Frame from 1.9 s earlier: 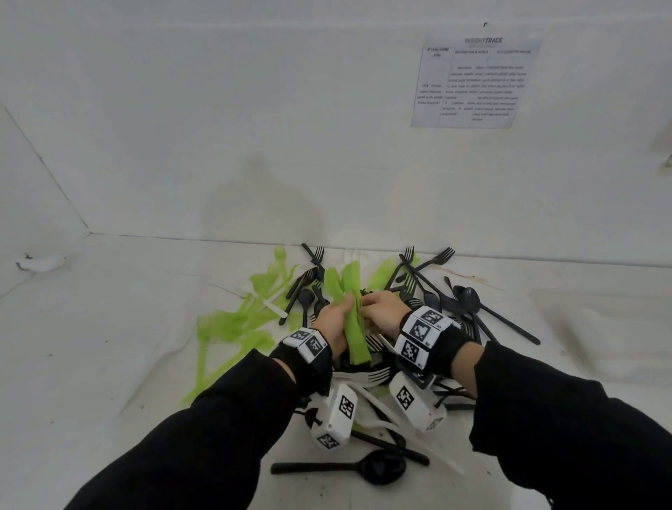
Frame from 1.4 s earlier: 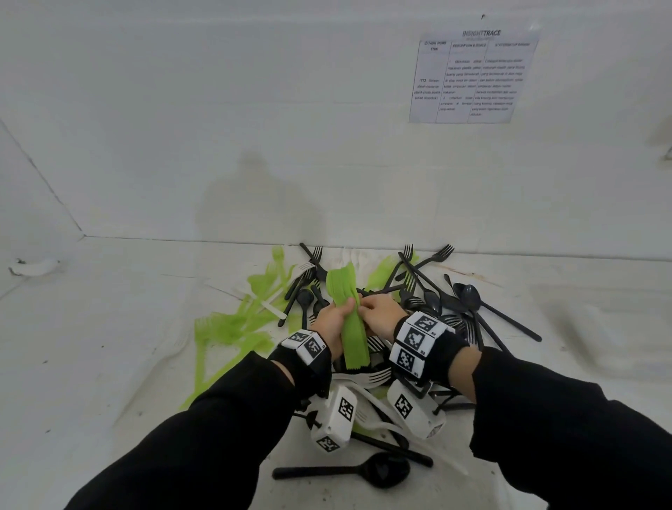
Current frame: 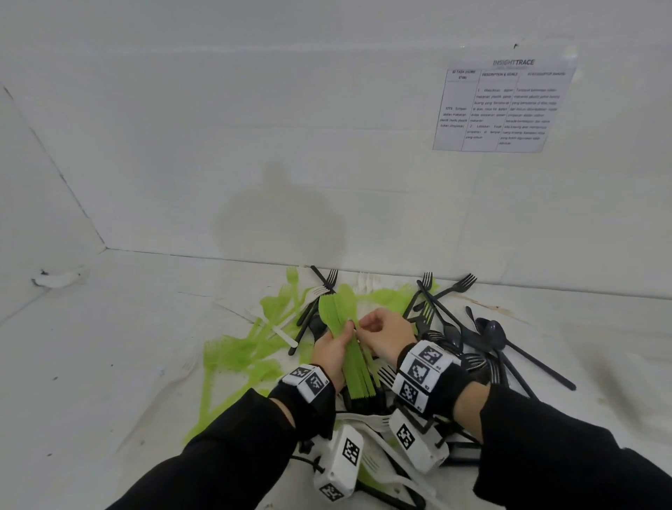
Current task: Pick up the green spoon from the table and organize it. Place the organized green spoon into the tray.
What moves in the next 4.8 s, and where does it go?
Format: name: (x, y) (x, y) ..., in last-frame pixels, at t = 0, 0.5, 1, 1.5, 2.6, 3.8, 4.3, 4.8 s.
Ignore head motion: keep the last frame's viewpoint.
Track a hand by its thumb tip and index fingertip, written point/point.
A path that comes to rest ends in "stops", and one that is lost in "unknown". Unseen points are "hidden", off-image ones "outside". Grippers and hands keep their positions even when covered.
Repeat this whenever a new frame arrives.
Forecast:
stack of green plastic spoons: (350, 342) (353, 350) (342, 351) (371, 336) outside outside outside outside
left hand: (352, 322)/(357, 323) (355, 331)/(361, 332) (350, 327)/(361, 334) (367, 322)/(388, 322) (642, 358)/(608, 333) outside outside/(670, 345) outside/(662, 350)
right hand: (357, 327)/(360, 324) (364, 343)/(366, 339) (348, 344)/(350, 339) (365, 343)/(376, 320) outside outside outside outside

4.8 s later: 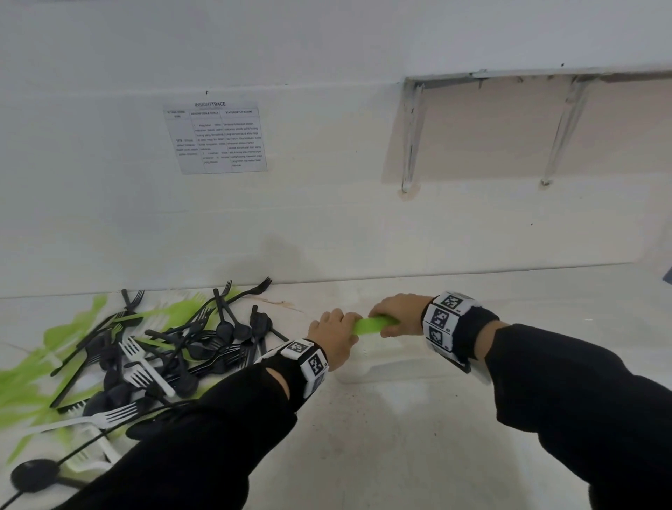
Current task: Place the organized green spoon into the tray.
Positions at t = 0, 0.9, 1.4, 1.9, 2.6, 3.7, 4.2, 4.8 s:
left hand: (354, 333)/(357, 312) (342, 309)/(331, 303) (343, 310)/(332, 303) (344, 310)/(332, 303) (344, 310)/(332, 303) (344, 310)/(332, 303) (343, 310)/(332, 303) (364, 328)/(329, 306)
right hand: (378, 334)/(370, 319) (388, 336)/(385, 323) (392, 324)/(385, 314) (398, 321)/(395, 312) (405, 310)/(403, 318) (399, 324)/(409, 309) (402, 322)/(405, 310) (392, 330)/(400, 311)

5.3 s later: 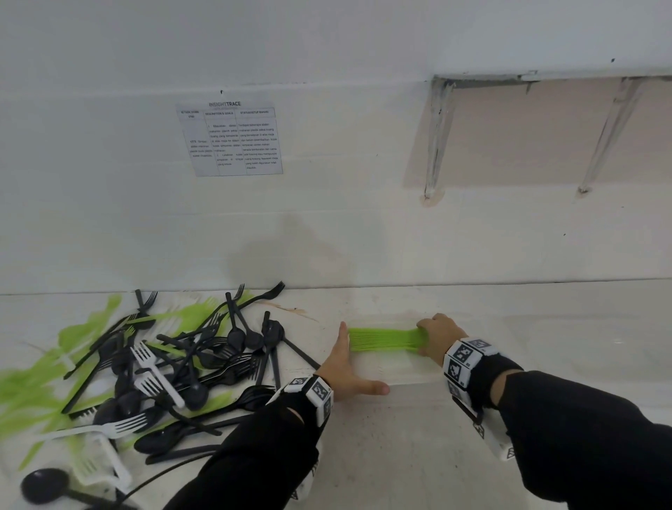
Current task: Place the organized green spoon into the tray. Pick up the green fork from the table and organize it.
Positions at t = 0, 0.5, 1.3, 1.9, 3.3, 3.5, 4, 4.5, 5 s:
left hand: (388, 386)/(339, 323) (389, 386)/(338, 325) (389, 386)/(339, 325) (391, 385)/(339, 325) (387, 383)/(339, 326) (365, 369)/(323, 321) (149, 355)/(158, 340) (134, 314)/(148, 304) (174, 313)/(184, 307)
right hand: (411, 343)/(417, 322) (424, 350)/(421, 321) (414, 346)/(421, 322) (419, 341)/(430, 329) (425, 331)/(434, 306) (385, 310)/(384, 299) (209, 335)/(204, 330) (169, 316)/(192, 309) (208, 316)/(225, 302)

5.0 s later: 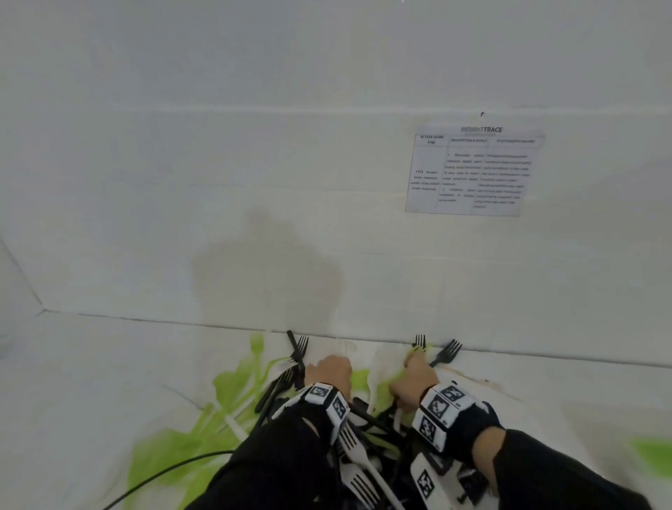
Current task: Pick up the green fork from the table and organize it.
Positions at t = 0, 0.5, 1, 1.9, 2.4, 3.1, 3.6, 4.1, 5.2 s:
small bunch of green plastic spoons: hidden (358, 360) (365, 362) (393, 349) (386, 359) (361, 367) (354, 375) (360, 405) (359, 432)
green plastic spoon: hidden hidden hidden (414, 370) (427, 360) hidden hidden hidden hidden
green plastic spoon: hidden hidden hidden hidden hidden hidden (442, 345) (461, 502) (382, 433)
left hand: (341, 372)/(344, 362) (356, 360)/(352, 369) (368, 367)/(367, 381) (396, 355)/(411, 362) (388, 362)/(402, 362) (357, 371)/(370, 374) (351, 379)/(365, 383) (357, 410)/(372, 414) (357, 420)/(375, 429)
right hand: (391, 384)/(405, 365) (420, 374)/(433, 363) (404, 382)/(383, 368) (398, 334)/(404, 336) (426, 320)/(429, 322) (431, 394)/(421, 386) (431, 332)/(438, 339) outside/(480, 505) (372, 405)/(376, 393)

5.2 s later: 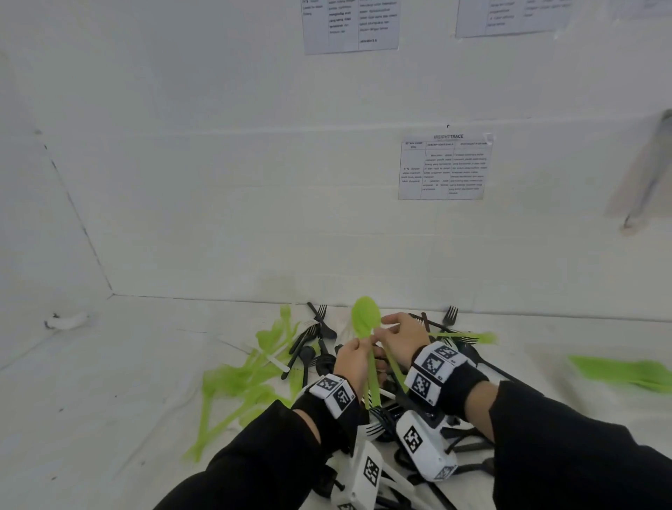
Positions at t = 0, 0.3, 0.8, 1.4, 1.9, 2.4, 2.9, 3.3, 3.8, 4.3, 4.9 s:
small bunch of green plastic spoons: (369, 347) (371, 352) (355, 351) (348, 347) (387, 363) (362, 396) (252, 398) (237, 386) (244, 378) (245, 387) (265, 389)
green plastic spoon: hidden hidden (407, 375) (407, 341) hidden hidden hidden hidden hidden hidden hidden
left hand: (367, 340)/(380, 344) (368, 343)/(382, 347) (357, 348)/(367, 347) (349, 343)/(359, 343) (386, 356)/(401, 361) (366, 381)/(381, 400) (256, 395)/(268, 399) (238, 382)/(253, 389) (248, 378)/(263, 378) (248, 388)/(261, 387) (270, 390)/(282, 390)
right hand: (377, 328)/(380, 322) (371, 333)/(379, 341) (416, 380)/(408, 356) (428, 326)/(409, 327) (393, 313)/(390, 305) (367, 355)/(350, 346) (284, 356)/(263, 338) (290, 371)/(271, 367) (299, 372)/(266, 369) (338, 358)/(328, 364) (347, 384)/(322, 372)

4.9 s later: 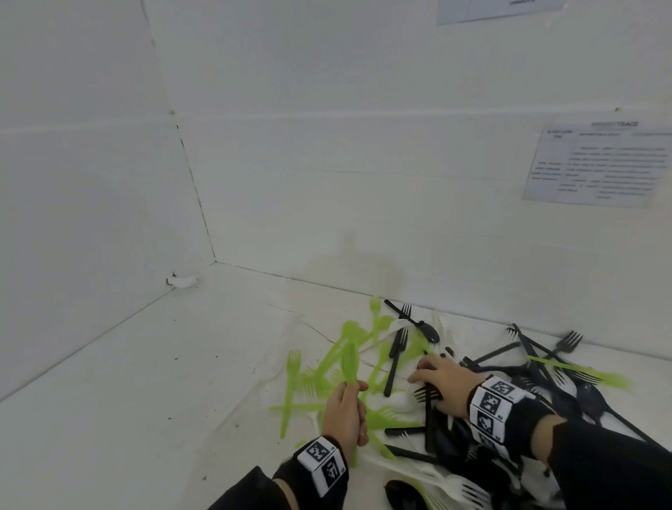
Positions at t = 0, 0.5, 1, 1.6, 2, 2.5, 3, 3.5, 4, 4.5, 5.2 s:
small bunch of green plastic spoons: (351, 386) (364, 393) (378, 384) (544, 470) outside (397, 455) (382, 430) (426, 438) (433, 437) (495, 458) outside
left hand: (355, 388)/(368, 392) (368, 395)/(381, 400) (378, 380)/(394, 389) (538, 471)/(568, 500) outside (405, 451)/(423, 468) (385, 426)/(403, 439) (432, 443)/(448, 456) (437, 435)/(457, 448) (499, 451)/(520, 473) outside
right hand: (434, 398)/(406, 378) (459, 364)/(441, 348) (438, 373)/(431, 362) (535, 420)/(530, 401) (574, 454)/(564, 457) (384, 397)/(376, 389) (368, 402)/(372, 416) (428, 438)/(442, 445) (517, 472)/(528, 417) (514, 484)/(487, 462) outside

